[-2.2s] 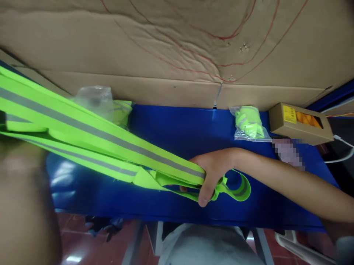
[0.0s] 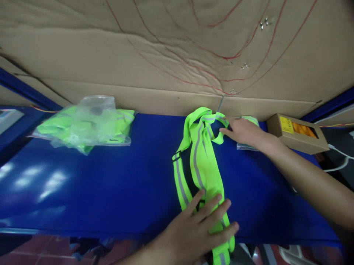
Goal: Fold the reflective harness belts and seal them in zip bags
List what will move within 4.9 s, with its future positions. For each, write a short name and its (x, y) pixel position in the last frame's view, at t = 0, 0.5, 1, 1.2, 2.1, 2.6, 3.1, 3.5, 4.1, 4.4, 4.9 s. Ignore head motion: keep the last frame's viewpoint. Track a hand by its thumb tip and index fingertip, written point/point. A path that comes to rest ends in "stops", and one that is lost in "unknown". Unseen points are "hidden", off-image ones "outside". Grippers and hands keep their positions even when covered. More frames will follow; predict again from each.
neon green reflective harness belt: (202, 169) (202, 168) (200, 164) (201, 163) (200, 163) (198, 162) (197, 163) (195, 162) (193, 163) (200, 166) (199, 168)
left hand: (216, 251)/(235, 226) (212, 261)/(232, 226) (228, 251)/(226, 195) (231, 255)/(224, 189) (217, 240)/(234, 196) (216, 235)/(225, 194) (215, 239)/(220, 201) (218, 236)/(225, 194) (216, 188)/(213, 184) (223, 185)/(216, 181) (224, 185)/(217, 180)
right hand: (222, 129)/(224, 121) (211, 124)/(205, 118) (230, 239)/(224, 200) (222, 256)/(222, 209) (233, 243)/(221, 220) (232, 254)/(223, 227) outside/(220, 218) (233, 253)/(219, 251) (229, 258)/(220, 255) (228, 246)/(223, 248) outside/(204, 263)

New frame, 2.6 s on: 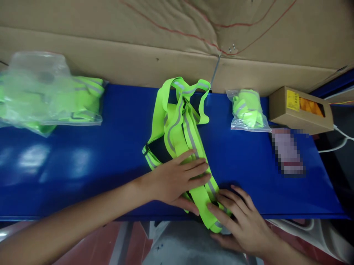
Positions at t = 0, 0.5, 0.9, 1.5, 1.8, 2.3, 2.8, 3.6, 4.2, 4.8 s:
neon green reflective harness belt: (185, 144) (184, 145) (182, 144) (179, 145) (186, 149) (185, 151) (187, 152) (186, 140) (188, 142) (189, 147)
left hand: (198, 217)/(212, 178) (197, 220)/(206, 184) (200, 218)/(212, 177) (202, 172)/(201, 167) (210, 168)/(203, 164) (211, 169)/(205, 163) (199, 206)/(212, 192) (203, 192)/(217, 168) (207, 216)/(206, 189) (209, 221)/(207, 199)
right hand: (213, 231)/(207, 208) (214, 259)/(204, 201) (215, 230)/(201, 229) (210, 235)/(201, 233) (209, 228)/(203, 231) (200, 258)/(183, 244) (201, 253)/(190, 243) (216, 213)/(214, 195) (225, 213)/(226, 198) (220, 205)/(218, 200)

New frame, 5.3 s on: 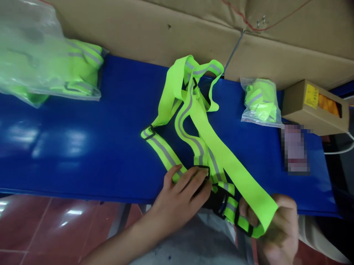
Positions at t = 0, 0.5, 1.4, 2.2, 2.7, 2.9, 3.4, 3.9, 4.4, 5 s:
neon green reflective harness belt: (196, 140) (194, 140) (197, 136) (195, 140) (192, 137) (192, 137) (192, 136) (190, 132) (189, 134) (191, 131)
left hand: (198, 188)/(209, 183) (208, 223)/(215, 198) (221, 221)/(213, 184) (225, 234)/(223, 213) (227, 218)/(231, 202) (228, 217)/(229, 190) (233, 219)/(232, 191) (236, 231)/(241, 197) (171, 208)/(176, 202) (181, 185)/(194, 173)
right hand: (265, 241)/(264, 203) (233, 191)/(229, 179) (253, 178)/(260, 162) (224, 150)/(223, 150) (212, 137)/(207, 139) (221, 146)/(216, 126) (222, 155)/(215, 136) (224, 218)/(227, 177) (223, 209)/(214, 182) (214, 198)/(207, 180)

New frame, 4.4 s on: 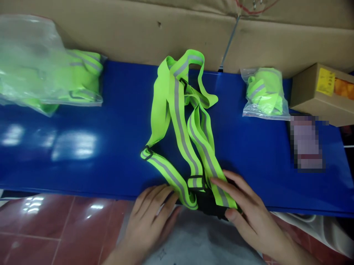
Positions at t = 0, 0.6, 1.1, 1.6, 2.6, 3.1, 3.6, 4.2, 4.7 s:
neon green reflective harness belt: (187, 132) (189, 130) (187, 130) (187, 129) (188, 126) (190, 124) (193, 128) (194, 123) (195, 125)
left hand: (172, 207)/(177, 201) (180, 184)/(193, 172) (187, 175)/(196, 175) (188, 180)/(205, 176) (206, 148)/(206, 143) (213, 146)/(214, 138) (216, 141)/(216, 134) (216, 137)/(217, 132) (216, 135)/(218, 129)
right hand: (223, 208)/(213, 180) (215, 197)/(207, 178) (212, 193)/(204, 178) (215, 192)/(210, 190) (210, 212)/(201, 197) (223, 206)/(205, 195) (216, 215)/(202, 206) (204, 182)/(198, 178) (203, 187)/(200, 171)

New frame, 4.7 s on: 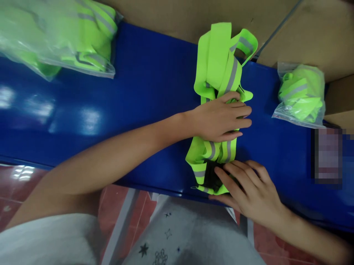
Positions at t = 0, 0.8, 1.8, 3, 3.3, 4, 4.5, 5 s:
neon green reflective harness belt: (218, 118) (219, 122) (216, 145) (219, 152) (219, 150) (214, 158) (214, 155) (211, 151)
left hand: (241, 133)/(241, 126) (243, 137)/(239, 131) (240, 144)/(237, 135) (242, 149)/(239, 138) (246, 131)/(240, 135) (236, 118)/(240, 113) (237, 118)/(244, 108) (238, 119)/(239, 109)
right hand: (218, 185)/(217, 169) (216, 182)/(208, 169) (223, 187)/(214, 180) (220, 190)/(216, 173) (219, 190)/(213, 177) (215, 201)/(205, 185) (215, 183)/(205, 173) (211, 188)/(208, 167)

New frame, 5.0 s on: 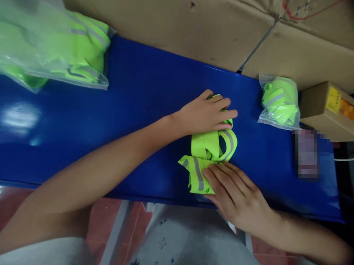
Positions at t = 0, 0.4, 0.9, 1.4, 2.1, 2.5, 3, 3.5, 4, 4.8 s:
neon green reflective harness belt: (206, 156) (209, 150) (207, 156) (208, 153) (211, 171) (205, 171) (207, 163) (216, 165) (216, 167) (217, 164)
left hand: (229, 125)/(230, 116) (228, 123)/(229, 115) (230, 131)/(229, 123) (231, 128)/(229, 121) (232, 143)/(232, 128) (225, 140)/(230, 128) (202, 199)/(213, 193) (214, 179)/(216, 161) (219, 178)/(217, 157) (204, 105)/(191, 91)
right hand: (208, 192)/(204, 172) (214, 171)/(205, 151) (204, 170)/(199, 156) (203, 169)/(206, 142) (212, 183)/(204, 164) (206, 175)/(201, 159) (208, 164)/(199, 145) (226, 150)/(216, 151) (209, 194)/(222, 146) (225, 170)/(219, 153)

